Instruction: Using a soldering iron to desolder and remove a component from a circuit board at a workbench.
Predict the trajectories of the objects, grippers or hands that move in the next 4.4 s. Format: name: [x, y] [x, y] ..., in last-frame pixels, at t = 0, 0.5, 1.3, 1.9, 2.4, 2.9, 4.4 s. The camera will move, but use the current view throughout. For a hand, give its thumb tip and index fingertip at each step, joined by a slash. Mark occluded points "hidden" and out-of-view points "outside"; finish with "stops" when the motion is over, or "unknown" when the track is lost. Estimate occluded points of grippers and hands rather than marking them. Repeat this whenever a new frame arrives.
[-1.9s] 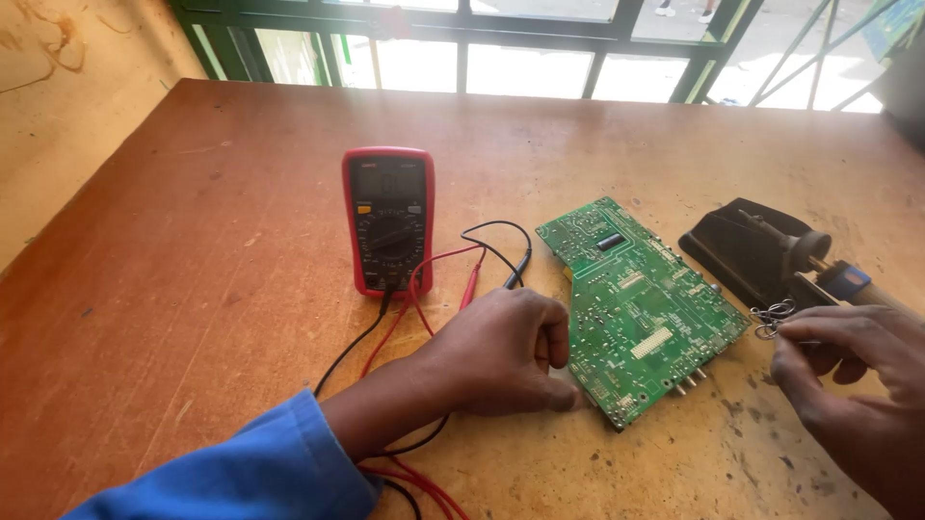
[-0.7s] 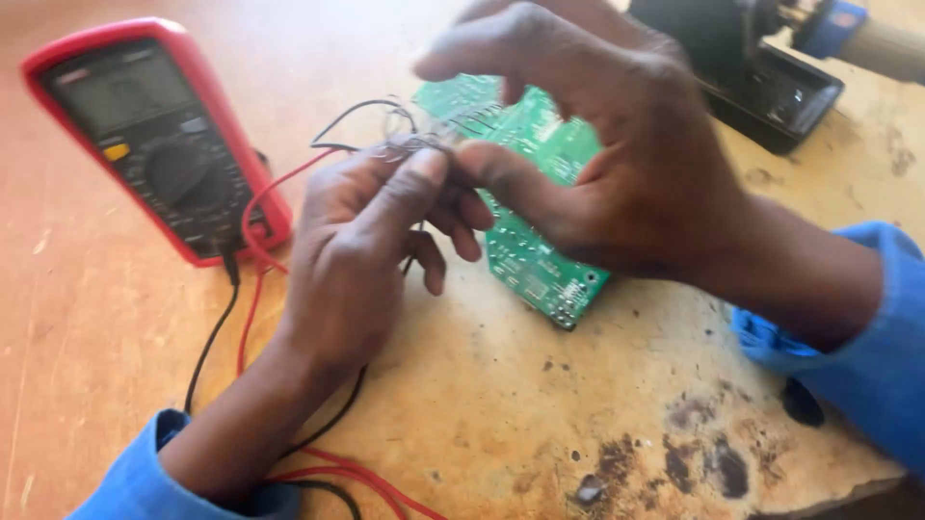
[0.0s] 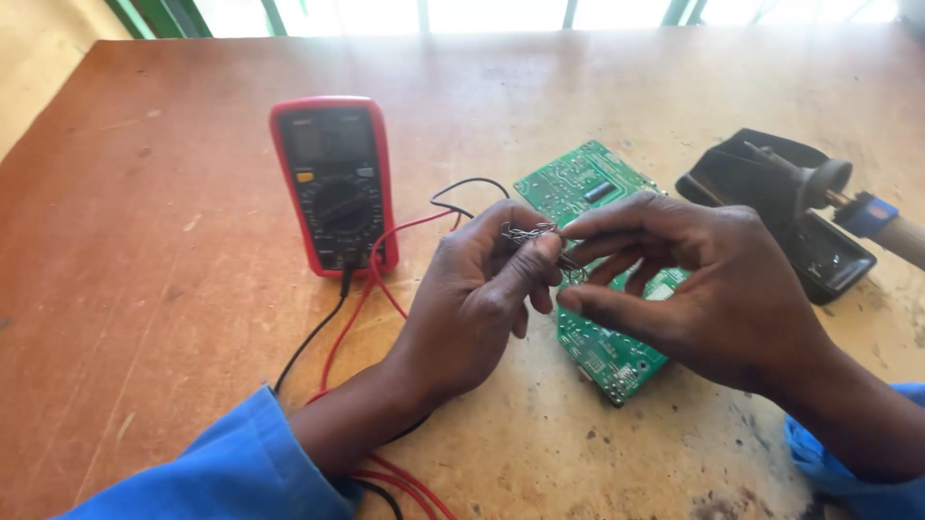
tangled solder wire: [532, 238] [544, 267] [551, 256] [521, 269] [529, 294] [544, 315] [517, 301]
soldering iron with blue collar: [864, 215] [864, 215] [864, 215] [864, 215] [863, 214] [862, 213] [805, 261]
left hand: [557, 240]/[558, 250] [560, 281]/[577, 236] [523, 284]/[539, 308] [576, 259]/[548, 287] [581, 283]/[549, 306] [596, 303]/[566, 319] [554, 290]/[525, 306]
right hand: [563, 305]/[560, 245] [591, 249]/[592, 254] [649, 196]/[633, 194] [645, 223]/[621, 220] [778, 188]/[733, 201] outside/[867, 221] [842, 214]/[810, 232]

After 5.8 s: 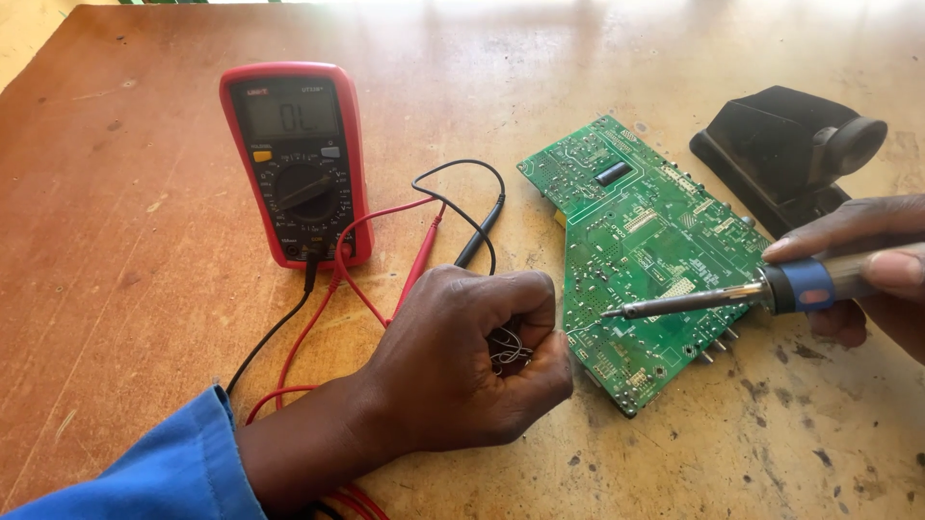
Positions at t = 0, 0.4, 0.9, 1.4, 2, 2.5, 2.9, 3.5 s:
soldering iron with blue collar: [798, 286] [786, 293] [789, 284] [796, 289] [801, 300] [801, 305] [830, 297] [809, 311]
right hand: [863, 261]/[773, 251] [856, 280]/[767, 256] [855, 263]/[769, 252] [863, 277]/[782, 252] [875, 316]/[790, 268] [872, 329]/[794, 276] [864, 290]/[830, 283] [883, 333]/[803, 281]

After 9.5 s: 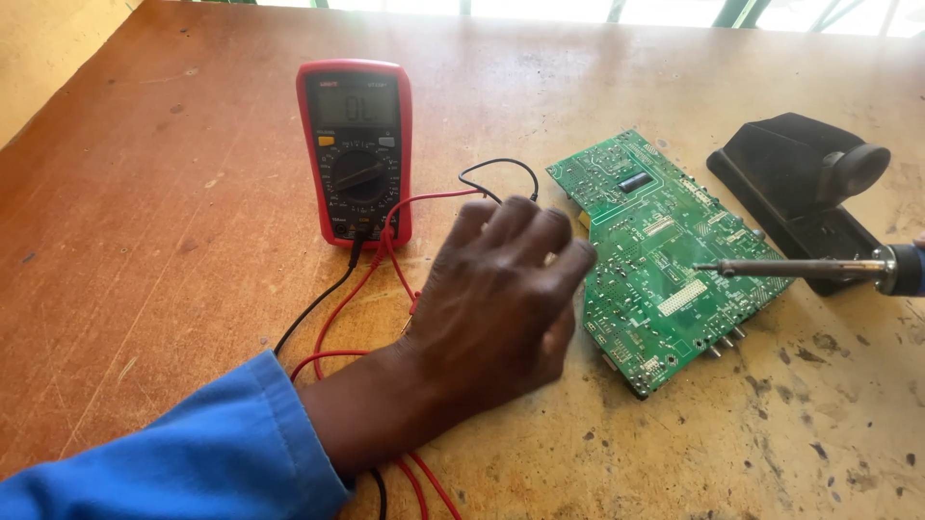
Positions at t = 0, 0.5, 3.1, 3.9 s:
soldering iron with blue collar: hidden [858, 201] hidden [806, 250]
green circuit board: [665, 260] [665, 260] [804, 204] [663, 248]
left hand: [559, 298]/[580, 258] [591, 347]/[560, 317] [650, 302]/[667, 273] [638, 295]/[636, 297]

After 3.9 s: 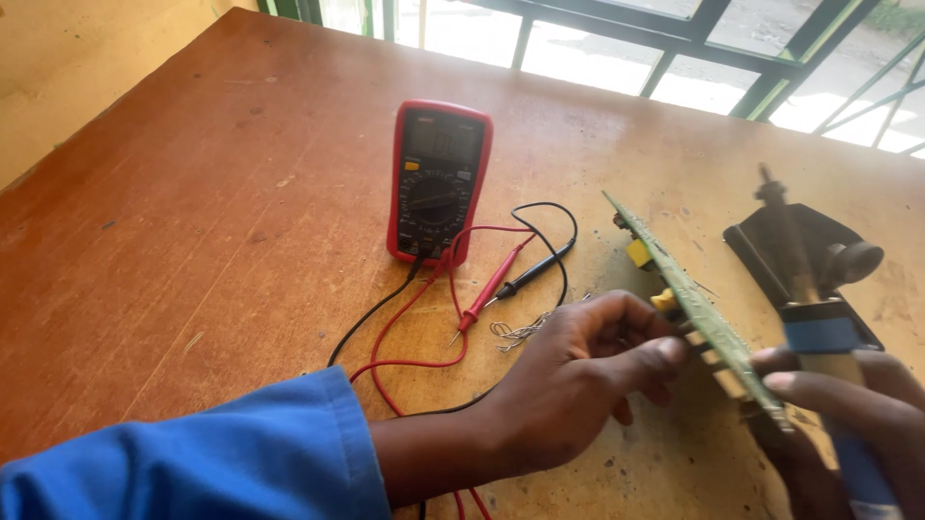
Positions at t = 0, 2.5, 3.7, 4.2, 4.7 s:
soldering iron with blue collar: [819, 331] [751, 465] [746, 428] [755, 425] [763, 423]
green circuit board: [697, 311] [707, 314] [709, 302] [728, 305] [727, 309]
left hand: [682, 349]/[676, 350] [614, 342]/[633, 323] [680, 402]/[606, 279] [690, 402]/[647, 285] [684, 403]/[638, 291]
right hand: [761, 408]/[789, 377] [802, 445]/[783, 403] [815, 475]/[767, 418] unknown

